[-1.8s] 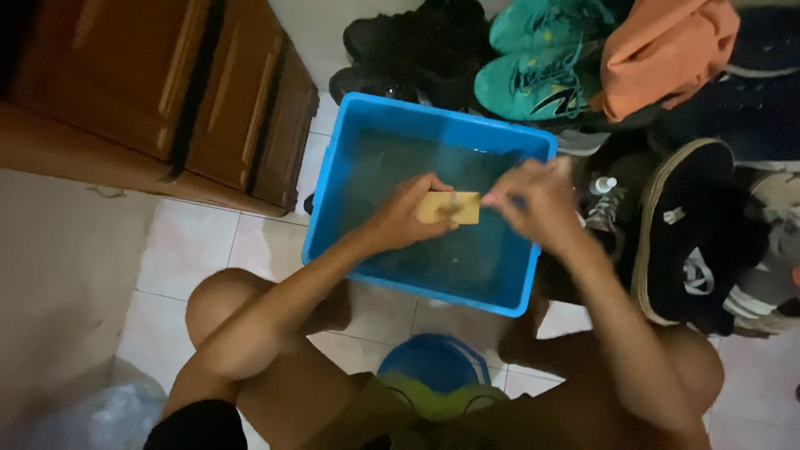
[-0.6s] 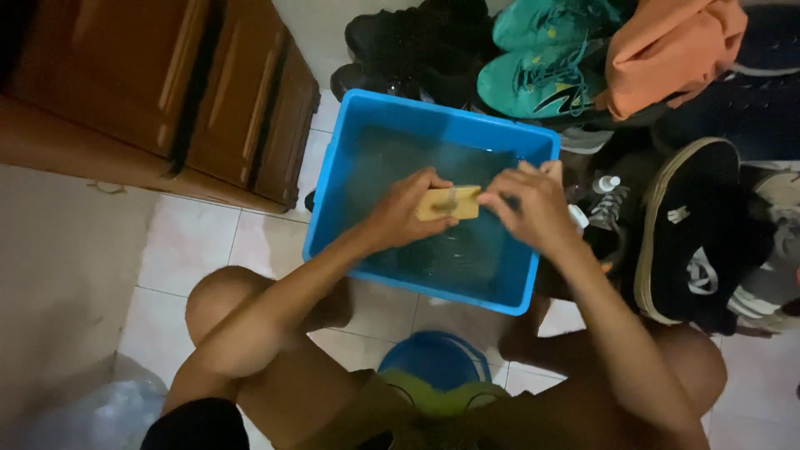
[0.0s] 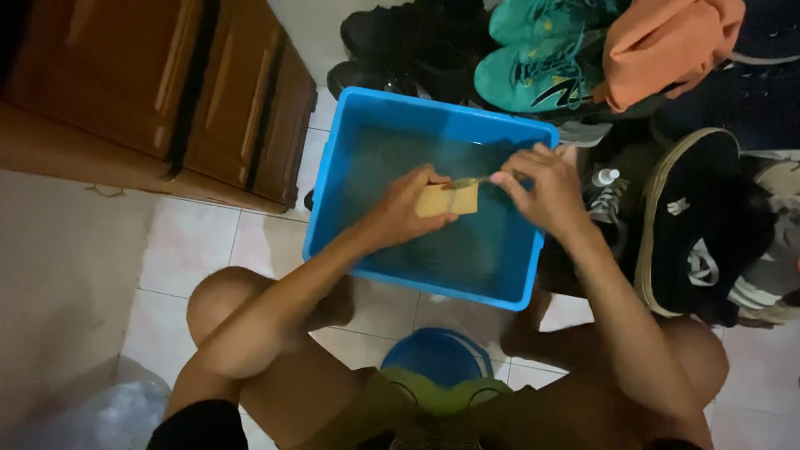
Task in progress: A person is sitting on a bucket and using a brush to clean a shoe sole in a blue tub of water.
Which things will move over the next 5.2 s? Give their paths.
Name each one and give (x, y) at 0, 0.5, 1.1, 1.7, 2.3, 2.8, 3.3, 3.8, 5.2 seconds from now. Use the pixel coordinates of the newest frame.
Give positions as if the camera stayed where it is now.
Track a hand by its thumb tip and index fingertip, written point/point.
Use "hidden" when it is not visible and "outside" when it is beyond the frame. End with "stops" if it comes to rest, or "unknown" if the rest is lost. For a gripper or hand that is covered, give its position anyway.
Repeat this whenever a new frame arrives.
yellow rectangular block: (446, 199) (445, 199) (452, 213) (458, 225) (464, 234) (460, 224) (445, 191) (452, 192) (439, 186)
red-tipped toothbrush: (489, 179) (492, 178) (516, 157) (477, 181) (493, 165) (492, 157) (467, 212) (472, 175) (488, 187)
grey-white shoelace: (450, 200) (448, 201) (450, 213) (458, 223) (467, 227) (462, 223) (447, 194) (453, 194) (438, 181)
left hand: (453, 220)/(445, 181) (451, 221)/(442, 184) (452, 237)/(446, 175) (461, 249)/(455, 190) (463, 260)/(464, 204) (462, 247)/(459, 207) (451, 210)/(443, 174) (455, 211)/(447, 174) (446, 207)/(431, 173)
right hand: (491, 177)/(501, 180) (497, 177)/(511, 181) (510, 166)/(503, 176) (464, 201)/(459, 205) (472, 190)/(469, 190) (476, 180)/(473, 181) (461, 213)/(459, 189) (461, 202)/(462, 204) (500, 184)/(503, 191)

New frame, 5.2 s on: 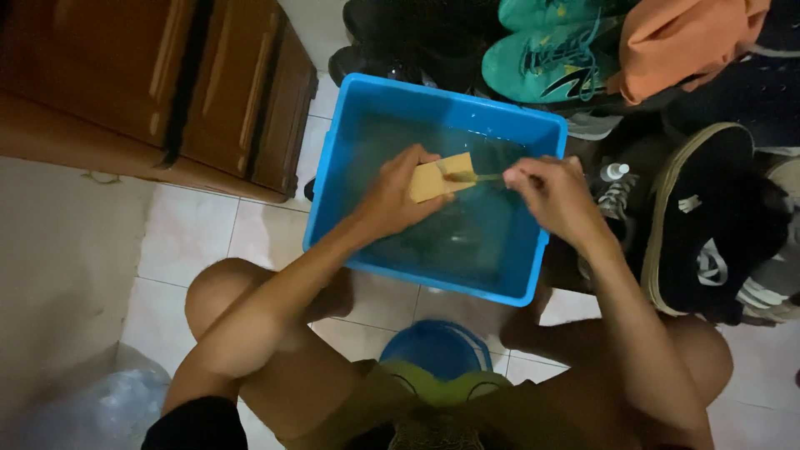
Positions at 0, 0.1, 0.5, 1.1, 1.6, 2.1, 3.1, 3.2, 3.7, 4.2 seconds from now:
yellow rectangular block: (442, 176) (445, 176) (446, 185) (444, 197) (449, 207) (448, 207) (449, 203) (449, 202) (452, 192) (452, 190)
red-tipped toothbrush: (492, 177) (474, 191) (499, 173) (504, 184) (491, 193) (483, 201) (488, 185) (486, 187) (482, 182) (486, 179)
grey-white shoelace: (441, 171) (442, 173) (447, 186) (444, 197) (449, 207) (451, 207) (449, 203) (450, 202) (452, 195) (453, 194)
left hand: (449, 198)/(434, 163) (450, 199)/(438, 160) (453, 208)/(442, 168) (448, 220)/(445, 183) (447, 230)/(448, 194) (448, 230)/(449, 192) (446, 225)/(446, 189) (446, 224)/(446, 188) (449, 213)/(442, 177) (452, 211)/(443, 173)
right hand: (505, 175)/(508, 181) (488, 195)/(491, 196) (514, 172)/(516, 175) (513, 180)/(525, 186) (500, 193)/(507, 193) (488, 205)/(497, 202) (494, 182)/(498, 183) (494, 187)/(503, 192) (492, 185)/(503, 192) (494, 176)/(501, 179)

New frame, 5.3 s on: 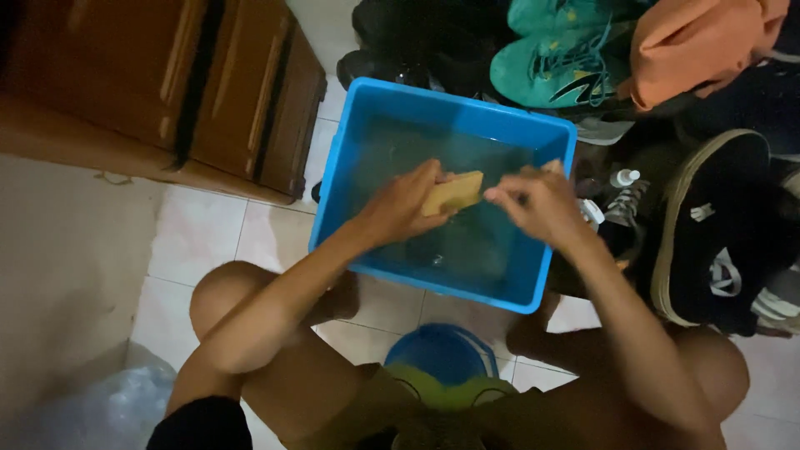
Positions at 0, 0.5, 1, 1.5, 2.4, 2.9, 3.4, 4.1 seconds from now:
yellow rectangular block: (452, 194) (453, 198) (451, 195) (467, 221) (470, 228) (452, 175) (443, 175) (425, 154)
red-tipped toothbrush: (482, 196) (495, 179) (519, 163) (481, 182) (498, 146) (516, 158) (497, 176) (491, 177)
grey-white shoelace: (454, 195) (455, 199) (453, 195) (467, 221) (477, 221) (456, 177) (451, 179) (428, 154)
left hand: (452, 216)/(438, 181) (456, 220)/(444, 183) (451, 219)/(444, 176) (466, 247)/(454, 192) (471, 254)/(478, 209) (460, 200)/(449, 161) (449, 191)/(436, 161) (437, 172)/(422, 144)
right hand: (489, 199)/(497, 195) (502, 177)/(509, 180) (522, 164)/(539, 175) (476, 206)/(479, 206) (482, 177)/(482, 180) (497, 182)/(482, 195) (465, 204)/(467, 194) (501, 191)/(500, 186)

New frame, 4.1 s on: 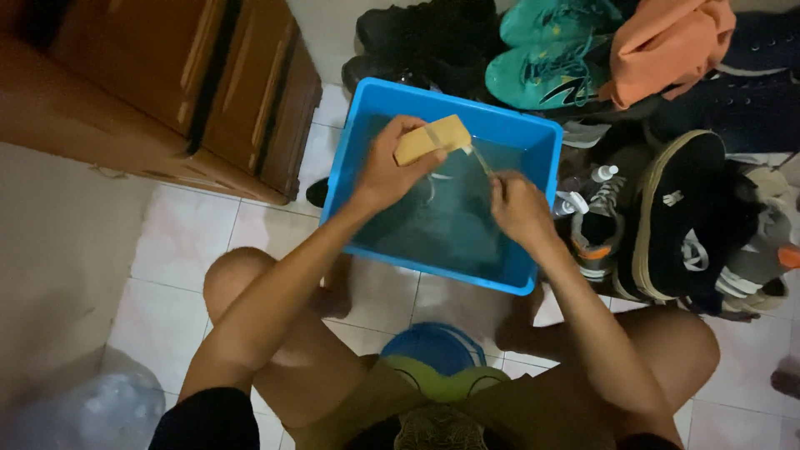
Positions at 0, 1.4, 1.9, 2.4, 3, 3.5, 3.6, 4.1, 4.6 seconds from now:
yellow rectangular block: (432, 140) (458, 187) (462, 191) (456, 188) (457, 192) (457, 195) (455, 192) (459, 187) (460, 185)
red-tipped toothbrush: (486, 170) (501, 182) (509, 177) (502, 178) (484, 202) (482, 203) (502, 180) (502, 175) (502, 183)
grey-white shoelace: (435, 140) (459, 187) (464, 192) (461, 190) (462, 191) (462, 193) (460, 193) (460, 188) (463, 185)
left hand: (443, 157)/(429, 132) (461, 208)/(458, 166) (464, 211)/(466, 175) (458, 209)/(462, 170) (457, 214)/(465, 175) (452, 219)/(463, 174) (451, 215)/(459, 173) (450, 208)/(455, 171) (452, 206)/(457, 170)
right hand: (496, 183)/(494, 179) (505, 186)/(510, 189) (511, 184)/(511, 188) (508, 188)/(509, 190) (499, 192)/(502, 196) (501, 193)/(502, 196) (506, 188)/(509, 191) (510, 183)/(509, 191) (511, 181)/(520, 188)

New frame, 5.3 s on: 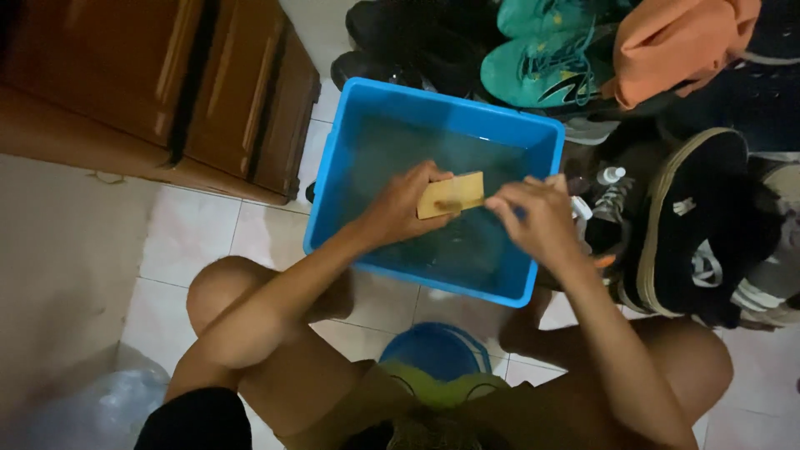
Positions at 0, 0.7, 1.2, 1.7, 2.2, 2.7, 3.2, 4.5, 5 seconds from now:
yellow rectangular block: (450, 195) (445, 192) (447, 197) (454, 209) (464, 231) (459, 215) (444, 182) (397, 117) (358, 101)
red-tipped toothbrush: (481, 201) (477, 207) (480, 202) (497, 172) (486, 168) (507, 148) (491, 166) (455, 203) (449, 233)
grey-white shoelace: (454, 193) (450, 191) (452, 196) (459, 209) (471, 226) (464, 215) (448, 183) (414, 147) (404, 159)
left hand: (453, 217)/(447, 177) (443, 215)/(441, 174) (449, 220)/(442, 186) (453, 235)/(457, 183) (462, 259)/(471, 204) (461, 239)/(466, 196) (449, 202)/(444, 173) (410, 127)/(391, 118) (374, 107)/(356, 104)
right hand: (500, 194)/(501, 198) (496, 200)/(495, 206) (491, 194)/(496, 195) (499, 187)/(502, 186) (473, 197)/(473, 196) (488, 177)/(487, 176) (482, 190)/(461, 198) (448, 219)/(446, 220) (463, 248)/(459, 243)

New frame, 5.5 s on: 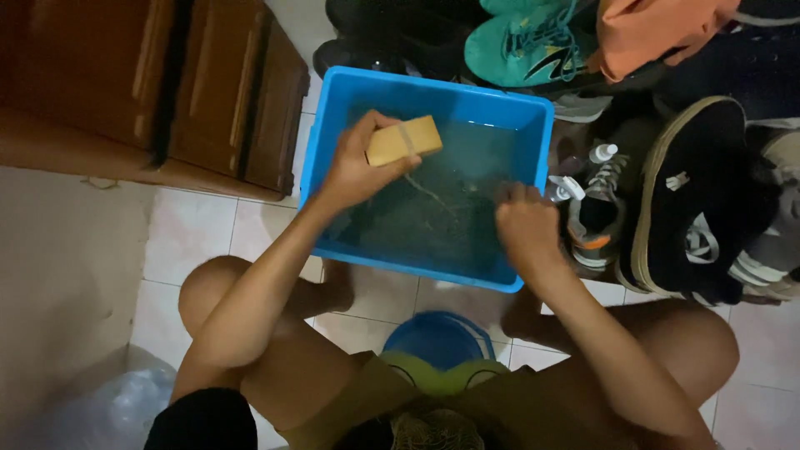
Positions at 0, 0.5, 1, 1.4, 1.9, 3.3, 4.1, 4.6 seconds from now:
yellow rectangular block: (404, 140) (422, 168) (439, 178) (438, 181) (435, 185) stops
red-tipped toothbrush: (510, 193) (512, 152) (468, 190) (478, 186) (475, 194) (474, 190) (482, 173) (486, 169)
grey-white shoelace: (410, 156) (427, 169) (442, 178) (439, 180) (438, 185) (440, 183) (439, 186) (440, 190)
left hand: (418, 160)/(399, 130) (431, 188)/(420, 152) (447, 200)/(434, 162) (446, 204)/(433, 167) (437, 205)/(433, 170) (435, 204)/(435, 165) (446, 206)/(436, 171) (445, 211)/(437, 175)
right hand: (503, 212)/(505, 205) (533, 164)/(525, 156) (491, 176)/(486, 184) (489, 176)/(495, 187) (490, 183)/(492, 189) (487, 179)/(493, 189) (491, 171)/(496, 174) (499, 171)/(496, 177)

